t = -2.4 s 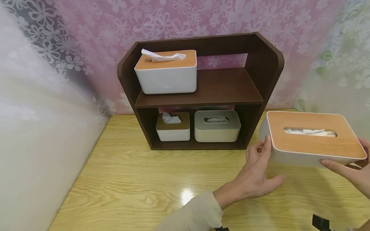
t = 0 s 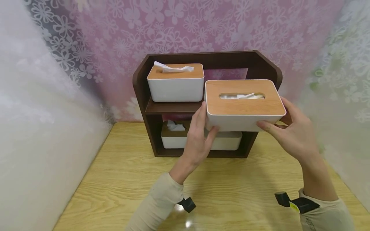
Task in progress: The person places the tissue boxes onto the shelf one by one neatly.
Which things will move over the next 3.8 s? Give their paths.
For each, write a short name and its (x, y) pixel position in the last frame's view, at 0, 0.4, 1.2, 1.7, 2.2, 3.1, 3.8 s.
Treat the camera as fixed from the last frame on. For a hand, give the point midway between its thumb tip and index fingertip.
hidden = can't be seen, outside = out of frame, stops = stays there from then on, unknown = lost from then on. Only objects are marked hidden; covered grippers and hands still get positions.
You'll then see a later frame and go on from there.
large white tissue box with wooden lid: (243, 105) (242, 100) (239, 94) (238, 91) (237, 90) (237, 88) (236, 86)
left hand: (216, 115) (216, 108) (215, 100) (214, 100) (214, 98) stops
right hand: (268, 111) (269, 103) (268, 98) (267, 97) (266, 96) stops

